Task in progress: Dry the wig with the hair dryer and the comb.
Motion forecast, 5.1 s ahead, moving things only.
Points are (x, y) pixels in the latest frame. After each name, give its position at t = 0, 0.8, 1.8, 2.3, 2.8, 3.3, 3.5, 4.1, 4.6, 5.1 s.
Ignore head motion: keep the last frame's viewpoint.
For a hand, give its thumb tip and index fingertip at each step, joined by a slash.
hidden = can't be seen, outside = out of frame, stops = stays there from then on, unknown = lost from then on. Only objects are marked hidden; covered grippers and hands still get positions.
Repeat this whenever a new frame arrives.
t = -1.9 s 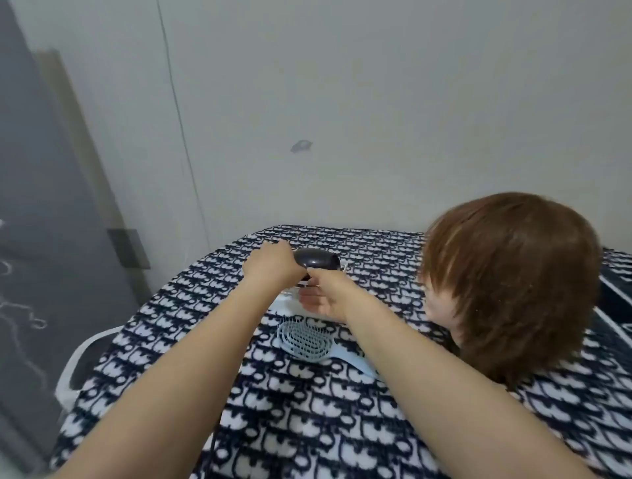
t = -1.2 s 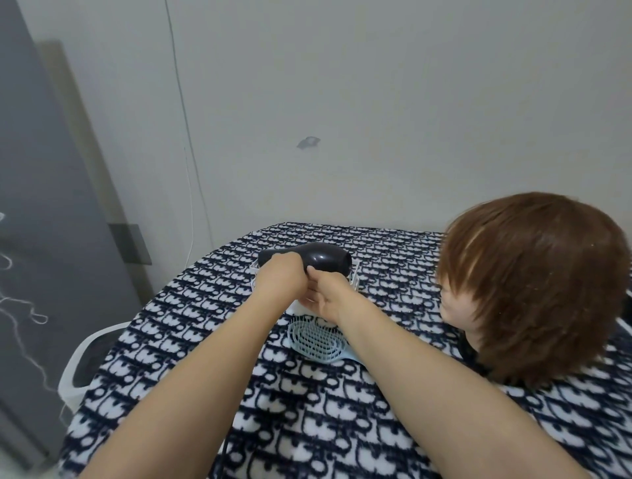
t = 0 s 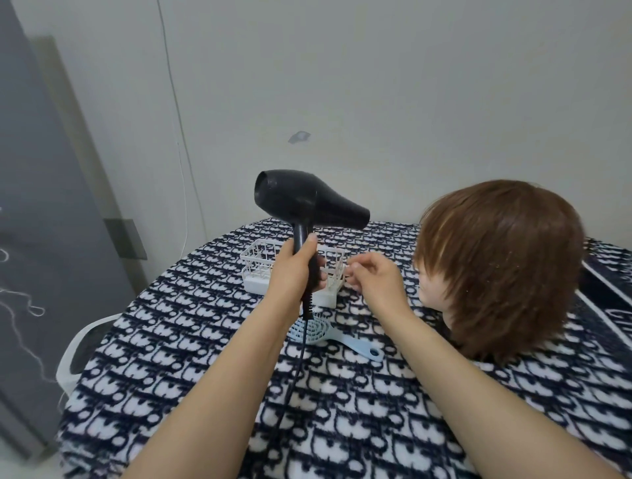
black hair dryer: (304, 202) (316, 204) (355, 186) (399, 174) (449, 160) (480, 194) (470, 191) (449, 171) (488, 183) (496, 191)
light blue vented hairbrush: (326, 333) (328, 327) (393, 287) (469, 275) (614, 244) (628, 270) (626, 272) (603, 261) (618, 266) (609, 244)
left hand: (314, 234)/(317, 243) (323, 235)/(318, 252) (362, 225)/(364, 242) (406, 224)/(391, 238) (443, 210)/(431, 232) (459, 247)/(431, 261) (472, 243)/(428, 265) (441, 226)/(408, 246) (482, 244)/(442, 257) (482, 253)/(440, 270)
right hand: (355, 264)/(348, 262) (336, 334)/(337, 324) (394, 295)/(398, 310) (481, 286)/(467, 290) (603, 274)/(581, 265) (606, 301)/outside (609, 300)/outside (598, 286)/(611, 251) (605, 291)/(622, 258) (605, 276)/outside

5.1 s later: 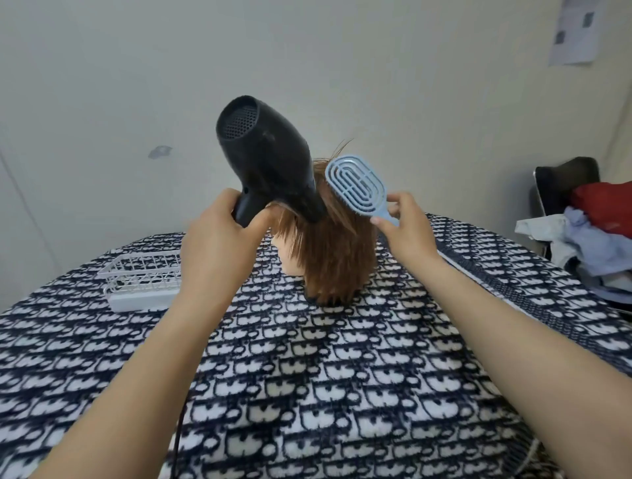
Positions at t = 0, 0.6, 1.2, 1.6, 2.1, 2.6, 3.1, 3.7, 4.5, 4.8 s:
black hair dryer: (269, 159) (252, 144) (287, 164) (284, 161) (272, 168) (226, 128) (222, 123) (259, 138) (269, 160) (268, 166)
light blue vented hairbrush: (364, 194) (345, 223) (341, 267) (342, 276) (341, 308) (342, 214) (333, 217) (335, 243) (337, 273) (338, 285)
left hand: (273, 204)/(249, 222) (265, 185)/(245, 207) (283, 204)/(254, 217) (284, 207)/(259, 219) (271, 212)/(246, 224) (242, 175)/(226, 196) (239, 169)/(226, 192) (266, 183)/(246, 202) (273, 203)/(247, 221) (278, 209)/(250, 223)
right hand: (373, 216)/(385, 196) (364, 238)/(366, 229) (363, 269)/(364, 263) (363, 278)/(366, 271) (360, 309)/(359, 302) (361, 223)/(364, 213) (354, 221)/(356, 217) (354, 245)/(361, 245) (354, 272)/(361, 272) (356, 284)/(365, 283)

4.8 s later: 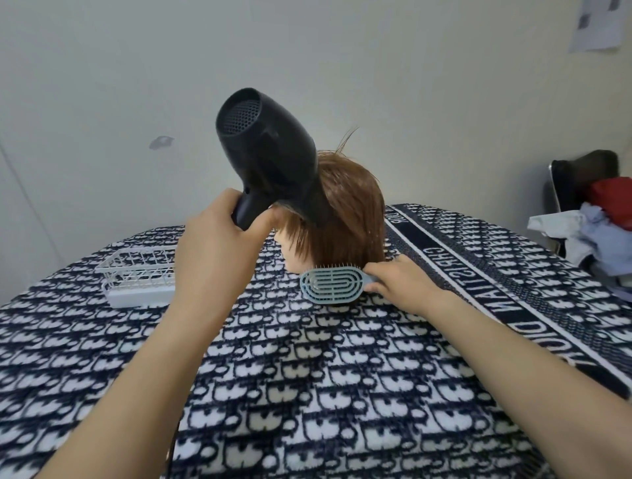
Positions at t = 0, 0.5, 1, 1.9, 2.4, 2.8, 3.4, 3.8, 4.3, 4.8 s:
black hair dryer: (271, 157) (275, 166) (262, 167) (271, 105) (303, 127) (309, 134) (321, 153) (318, 160) (317, 172) (303, 180)
light blue vented hairbrush: (345, 284) (343, 296) (345, 301) (365, 199) (364, 238) (365, 251) (366, 280) (365, 291) (369, 301) (367, 311)
left hand: (280, 206)/(250, 220) (282, 210)/(255, 228) (274, 210)/(253, 224) (286, 157)/(268, 180) (314, 175)/(290, 194) (311, 181)/(283, 200) (319, 198)/(293, 213) (315, 207)/(290, 217) (313, 216)/(285, 226) (307, 219)/(287, 233)
right hand: (364, 284)/(373, 283) (362, 296)/(371, 295) (366, 301)/(375, 298) (383, 202)/(396, 213) (382, 235)/(395, 244) (383, 244)/(394, 252) (380, 270)/(386, 272) (379, 282)/(385, 286) (384, 289)/(396, 291) (380, 299)/(394, 306)

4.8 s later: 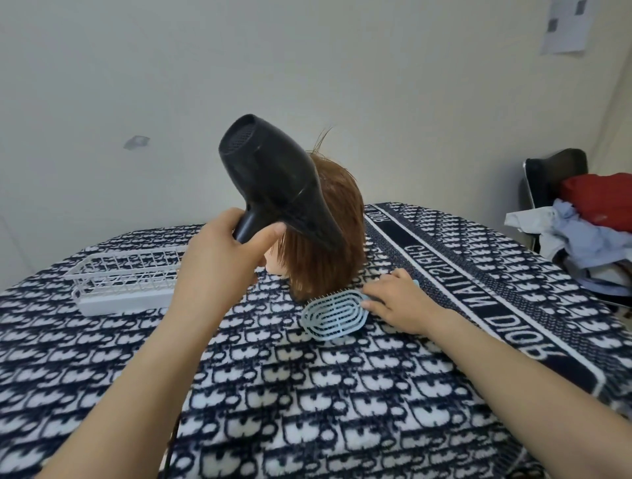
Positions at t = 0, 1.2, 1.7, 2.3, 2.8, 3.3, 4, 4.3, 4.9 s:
black hair dryer: (276, 181) (285, 148) (307, 152) (308, 169) (300, 175) (307, 177) (293, 183) (293, 184) (290, 170)
light blue vented hairbrush: (348, 311) (345, 258) (347, 260) (348, 269) (350, 280) (352, 283) (368, 309) (380, 313) (372, 292)
left hand: (281, 220)/(261, 235) (292, 193)/(275, 211) (309, 201)/(287, 210) (305, 215)/(282, 226) (300, 221)/(276, 234) (300, 224)/(275, 232) (297, 225)/(276, 236) (294, 226)/(273, 235) (293, 218)/(269, 227)
right hand: (360, 298)/(374, 304) (332, 254)/(322, 262) (337, 259)/(326, 267) (331, 264)/(327, 276) (336, 282)/(331, 287) (338, 284)/(335, 293) (354, 310)/(347, 313) (361, 314)/(349, 312) (356, 300)/(348, 301)

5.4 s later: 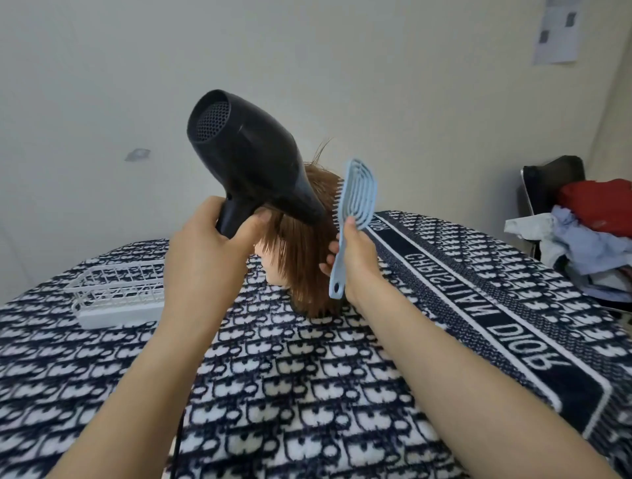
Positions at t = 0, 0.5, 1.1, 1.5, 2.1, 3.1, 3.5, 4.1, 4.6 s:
black hair dryer: (252, 160) (230, 151) (263, 140) (264, 152) (212, 168) (170, 157) (177, 157) (214, 176) (241, 184)
light blue vented hairbrush: (353, 211) (334, 254) (338, 276) (345, 292) (318, 316) (311, 205) (315, 263) (321, 303) (320, 322)
left hand: (269, 207)/(248, 224) (251, 199)/(232, 219) (276, 193)/(255, 210) (271, 203)/(244, 222) (224, 217)/(202, 233) (186, 206)/(171, 229) (194, 201)/(185, 222) (224, 221)/(208, 236) (252, 227)/(233, 241)
right hand: (348, 218)/(332, 237) (333, 266)/(326, 286) (337, 289)/(328, 303) (350, 302)/(366, 322) (329, 313)/(352, 321) (325, 205)/(343, 214) (323, 257)/(340, 257) (330, 294)/(347, 296) (334, 316)/(352, 320)

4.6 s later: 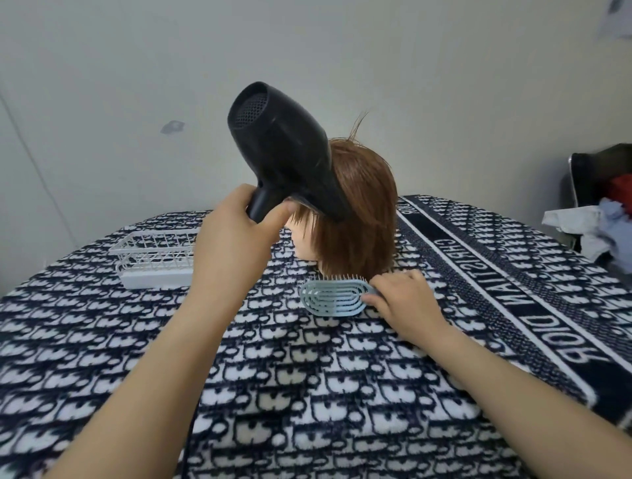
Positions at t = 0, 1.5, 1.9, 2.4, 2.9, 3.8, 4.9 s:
black hair dryer: (285, 151) (303, 156) (320, 156) (321, 167) (312, 154) (306, 159) (327, 170)
light blue vented hairbrush: (349, 297) (364, 285) (367, 294) (364, 303) (403, 241) (376, 256) (374, 274)
left hand: (294, 195)/(274, 208) (307, 206)/(287, 218) (320, 205)/(295, 215) (317, 211)/(294, 221) (314, 204)/(287, 215) (310, 204)/(295, 218) (330, 208)/(315, 220)
right hand: (363, 292)/(380, 298) (383, 280)/(392, 287) (388, 289)/(391, 295) (385, 297)/(390, 297) (415, 254)/(411, 263) (364, 257)/(350, 264) (370, 281)/(366, 289)

